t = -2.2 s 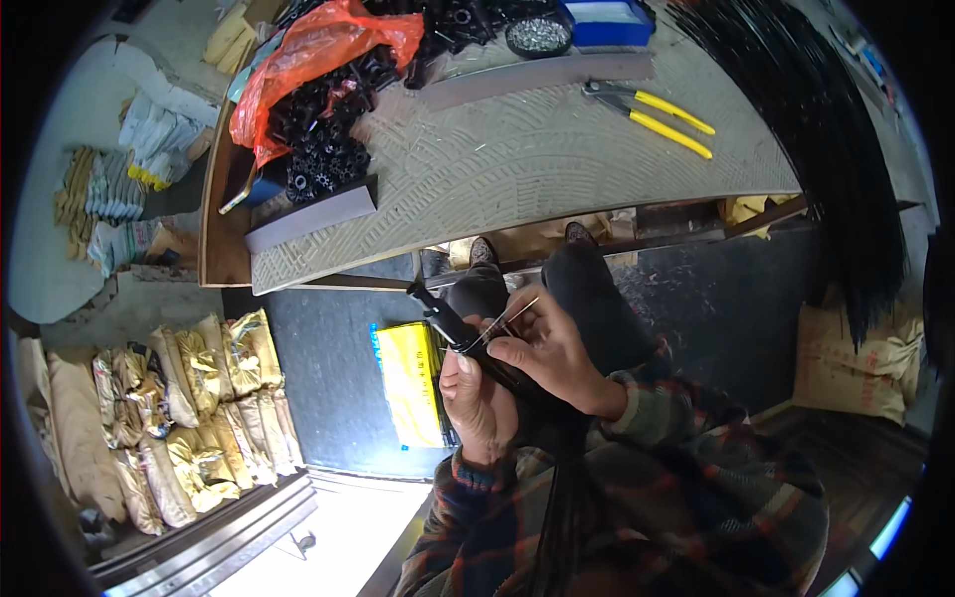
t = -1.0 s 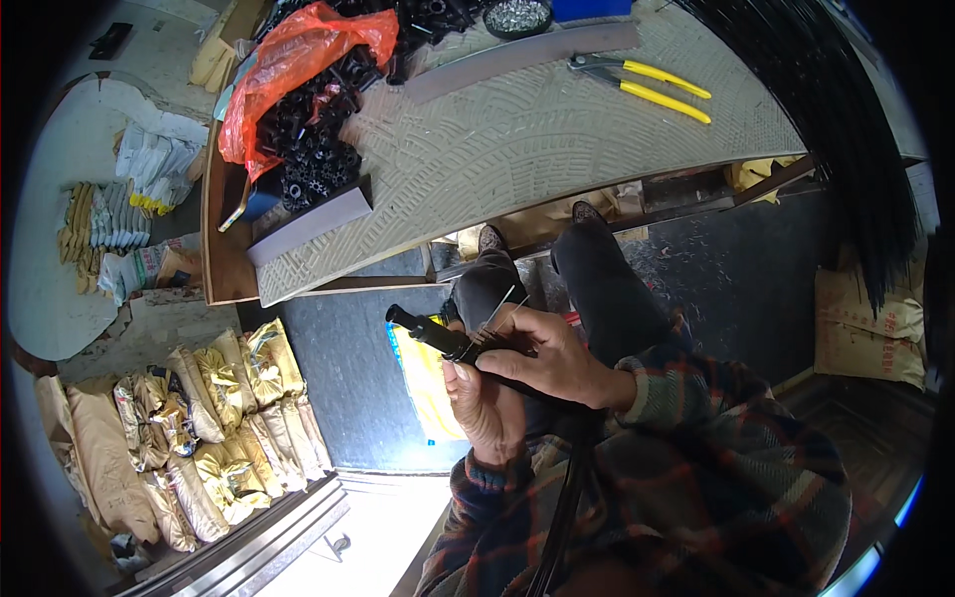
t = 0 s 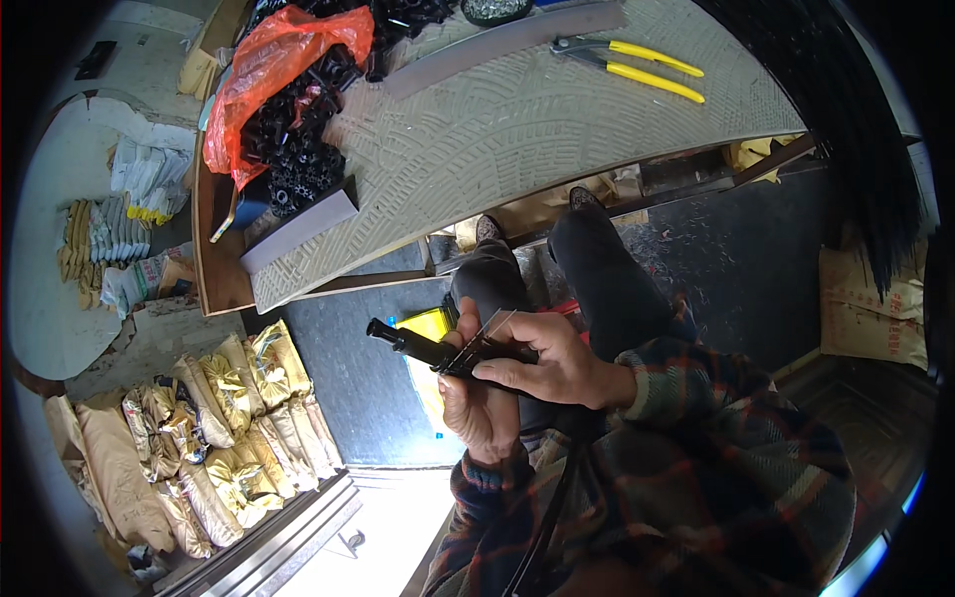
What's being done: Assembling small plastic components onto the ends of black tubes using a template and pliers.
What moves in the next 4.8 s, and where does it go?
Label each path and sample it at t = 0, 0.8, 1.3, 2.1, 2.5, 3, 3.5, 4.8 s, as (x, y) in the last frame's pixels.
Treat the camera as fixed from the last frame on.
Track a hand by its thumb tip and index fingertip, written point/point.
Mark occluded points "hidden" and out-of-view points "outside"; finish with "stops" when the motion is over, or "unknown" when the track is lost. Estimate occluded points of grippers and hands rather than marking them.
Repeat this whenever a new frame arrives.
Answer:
bundle of black umbrella ribs: (504, 363) (503, 354) (421, 372) (422, 385) (423, 394) (427, 401) (425, 400) (432, 424)
left hand: (444, 388)/(457, 331) (425, 430)/(453, 314) (417, 372)/(403, 352) (411, 393)/(400, 357) (413, 407)/(402, 365) (412, 411)/(400, 367) (406, 415)/(415, 372) (418, 456)/(444, 401)
right hand: (483, 376)/(487, 362) (489, 354)/(491, 337) (449, 375)/(451, 355) (439, 385)/(439, 358) (446, 397)/(443, 374) (450, 398)/(451, 380) (453, 398)/(453, 377) (462, 421)/(463, 394)

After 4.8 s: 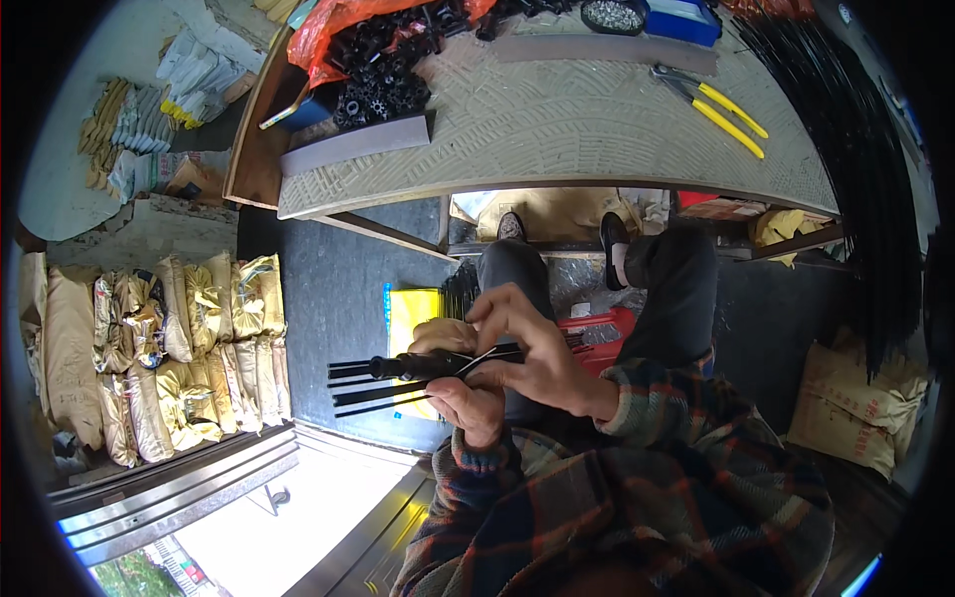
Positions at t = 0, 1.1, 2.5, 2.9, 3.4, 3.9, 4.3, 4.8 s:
yellow-handled pliers: (707, 101) (707, 101) (658, 295) (666, 330) (666, 379) (655, 380) (643, 356) (638, 336)
bundle of black umbrella ribs: (445, 370) (517, 315) (538, 338) (554, 373) (524, 408) (517, 411) (525, 401) (531, 373)
left hand: (430, 393)/(464, 349) (566, 296)/(553, 282) (569, 335)/(555, 320) (583, 369)/(574, 329) (587, 438)/(587, 374) (577, 443)/(577, 370) (585, 431)/(576, 357) (588, 403)/(564, 323)
right hand: (471, 378)/(484, 348) (679, 176)/(684, 150) (647, 260)/(632, 247) (689, 341)/(677, 317) (679, 400)/(666, 340) (678, 415)/(651, 346) (673, 374)/(652, 345) (669, 357)/(657, 329)

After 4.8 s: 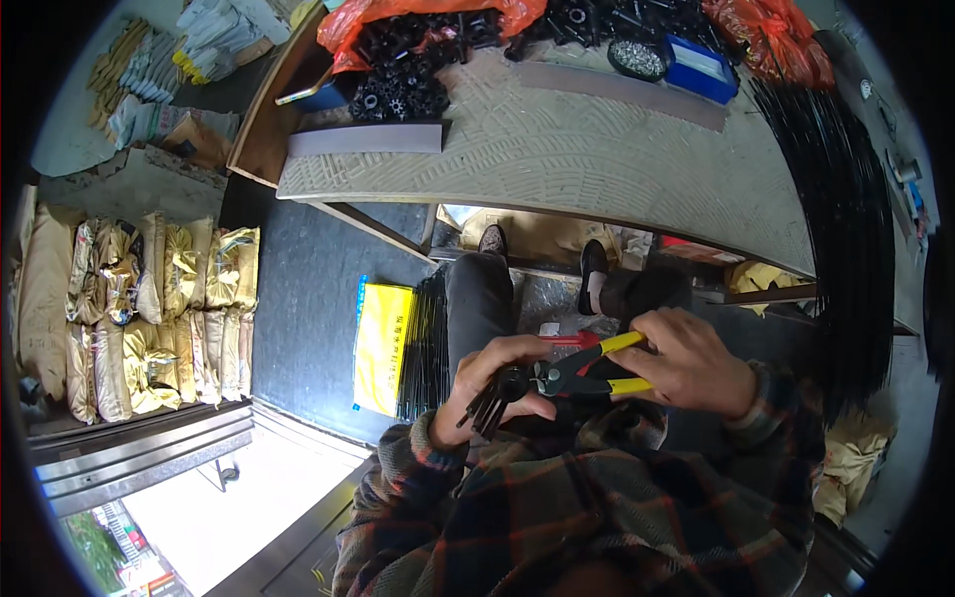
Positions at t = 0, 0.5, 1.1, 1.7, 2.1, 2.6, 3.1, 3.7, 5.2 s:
yellow-handled pliers: (607, 367) (584, 406) (566, 308) (558, 352) (587, 391) (573, 362) (552, 345) (515, 377) (643, 125)
bundle of black umbrella ribs: (504, 388) (481, 347) (444, 375) (442, 366) (454, 397) (445, 382) (444, 359) (447, 301) (451, 316)
left hand: (553, 422)/(541, 347) (516, 379)/(532, 307) (484, 363)/(435, 284) (489, 362)/(448, 288) (499, 450)/(512, 373) (495, 409)/(493, 345) (458, 371)/(476, 312) (418, 311)/(493, 311) (415, 314)/(465, 285)
right hand: (633, 388)/(624, 361) (598, 432)/(594, 446) (560, 299)/(533, 279) (556, 359)/(561, 346) (611, 426)/(566, 379) (602, 391)/(577, 354) (585, 352)/(564, 337) (552, 402)/(539, 407) (606, 170)/(617, 169)

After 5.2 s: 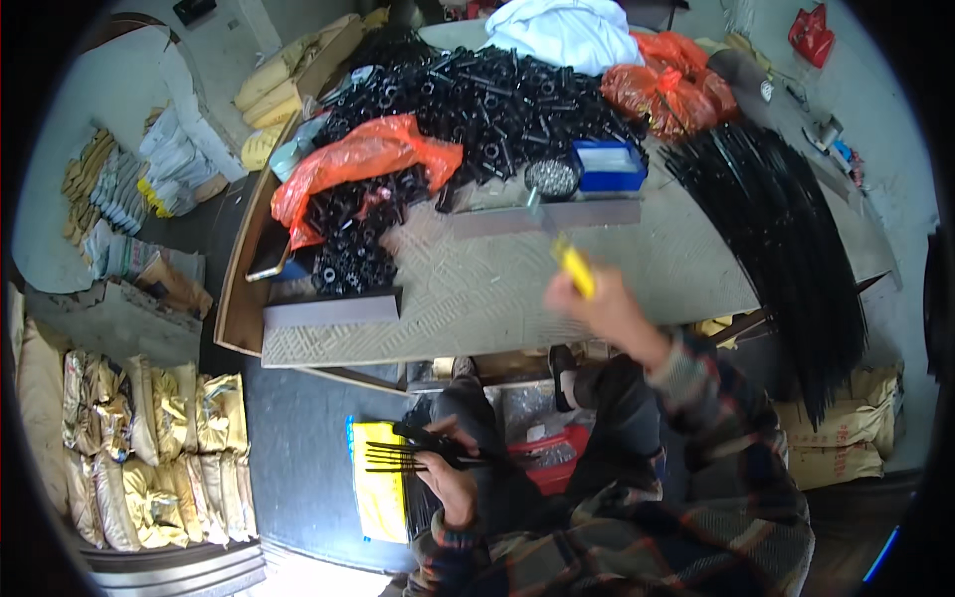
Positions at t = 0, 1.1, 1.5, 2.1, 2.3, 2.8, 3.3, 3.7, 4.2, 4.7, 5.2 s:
yellow-handled pliers: (567, 257) (538, 145) (554, 344) (554, 439) (554, 453) (554, 447) (541, 436) (534, 455) (558, 470) (567, 380) (592, 275)
bundle of black umbrella ribs: (440, 452) (457, 451) (457, 458) (475, 503) (472, 504) (430, 494) (449, 487) (443, 494) (454, 503) (447, 460) (432, 447)
left hand: (409, 458)/(447, 423) (444, 450)/(476, 425) (455, 460)/(496, 427) (484, 510)/(505, 466) (486, 511)/(498, 465) (429, 509)/(468, 461) (453, 505)/(476, 448) (444, 509)/(474, 449) (448, 519)/(491, 468) (452, 460)/(470, 430) (316, 462)/(346, 436)
right hand: (547, 299)/(556, 293) (543, 178)/(551, 167) (523, 409)/(520, 405) (515, 490)/(511, 473) (509, 492)/(505, 476) (571, 442)/(565, 434) (570, 418)/(558, 397) (562, 446)/(552, 435) (601, 482)/(575, 470) (577, 400)/(566, 372) (562, 481)/(536, 449)

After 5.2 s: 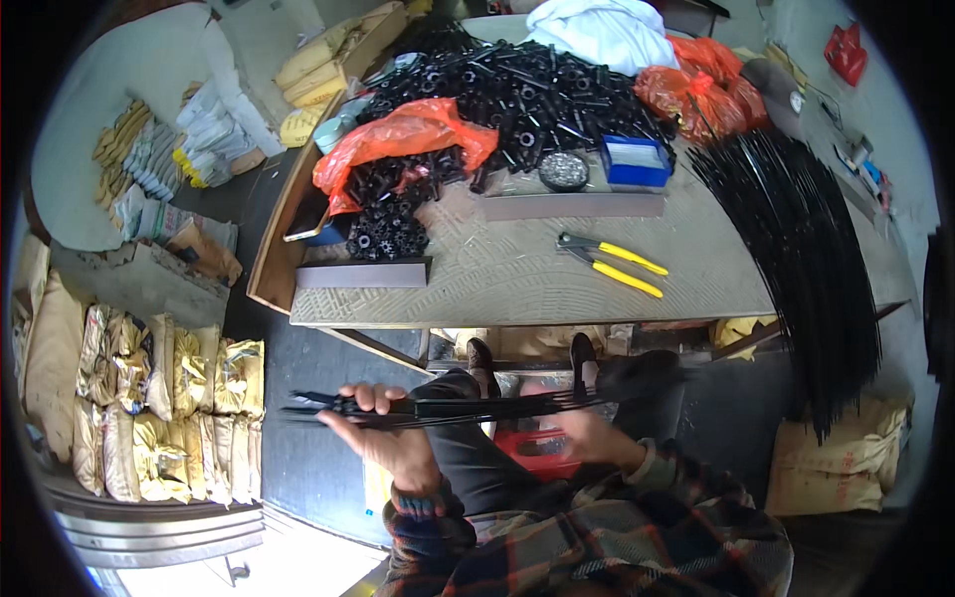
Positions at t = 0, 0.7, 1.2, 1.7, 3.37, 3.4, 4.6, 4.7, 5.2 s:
bundle of black umbrella ribs: (440, 410) (510, 413) (479, 405) (469, 399) (525, 358) (526, 359) (483, 443) (480, 443) (468, 455)
black plastic notched cap: hidden hidden hidden hidden (541, 333) (542, 334) (486, 431) (483, 432) (470, 447)
left hand: (328, 415)/(360, 393) (518, 417)/(508, 398) (489, 416)/(480, 396) (482, 404)/(481, 390) (542, 364)/(522, 338) (541, 366)/(522, 339) (482, 440)/(484, 420) (481, 445)/(483, 423) (469, 460)/(468, 442)
right hand: (560, 456)/(539, 423) (510, 425)/(512, 405) (493, 422)/(503, 399) (411, 254)/(423, 240) (539, 349)/(524, 331) (541, 346)/(526, 332) (494, 453)/(514, 421) (495, 468)/(512, 427) (495, 471)/(497, 445)

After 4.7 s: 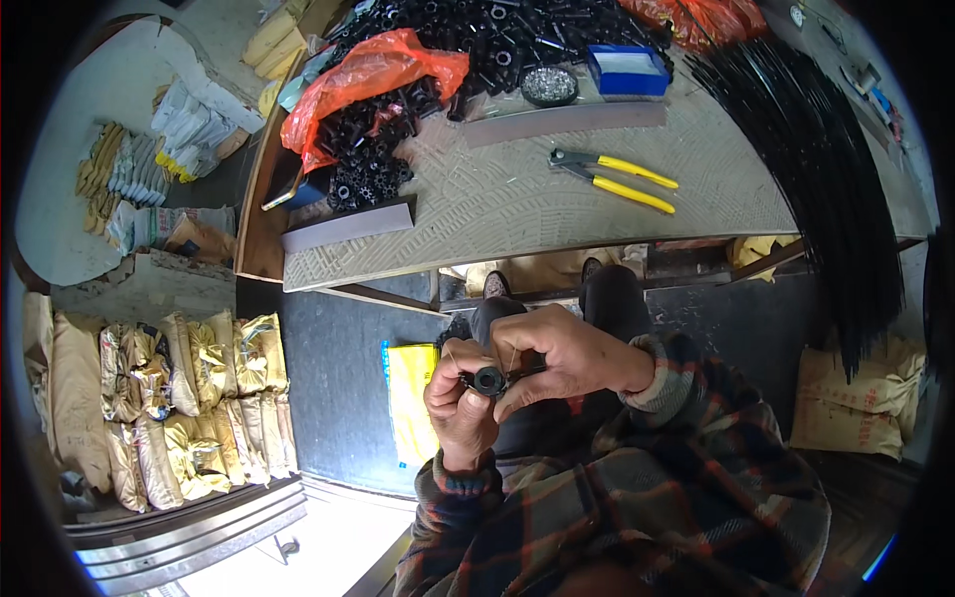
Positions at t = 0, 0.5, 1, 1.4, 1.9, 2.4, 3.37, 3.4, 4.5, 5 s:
yellow-handled pliers: (609, 175) (609, 175) (609, 175) (609, 175) (609, 175) (609, 175) (559, 319) (558, 321) (591, 363) (616, 408)
bundle of black umbrella ribs: (485, 394) (473, 408) (473, 396) (498, 366) (497, 414) (514, 419) (491, 390) (492, 389) (529, 417) (532, 429)
black plastic notched cap: (488, 381) (475, 400) (475, 385) (482, 360) (481, 412) (510, 414) (481, 378) (482, 378) (516, 418) (519, 427)
left hand: (485, 397)/(487, 371) (473, 415)/(473, 393) (474, 404)/(470, 381) (478, 376)/(464, 346) (505, 416)/(483, 384) (545, 443)/(529, 402) (462, 395)/(508, 376) (464, 393)/(509, 373) (568, 449)/(543, 381) (553, 475)/(557, 386)
right hand: (505, 421)/(520, 372) (505, 424)/(506, 393) (485, 395)/(487, 356) (490, 374)/(485, 346) (511, 397)/(501, 385) (529, 404)/(515, 398) (581, 311)/(547, 293) (579, 307)/(543, 291) (624, 336)/(610, 320) (657, 434)/(613, 404)

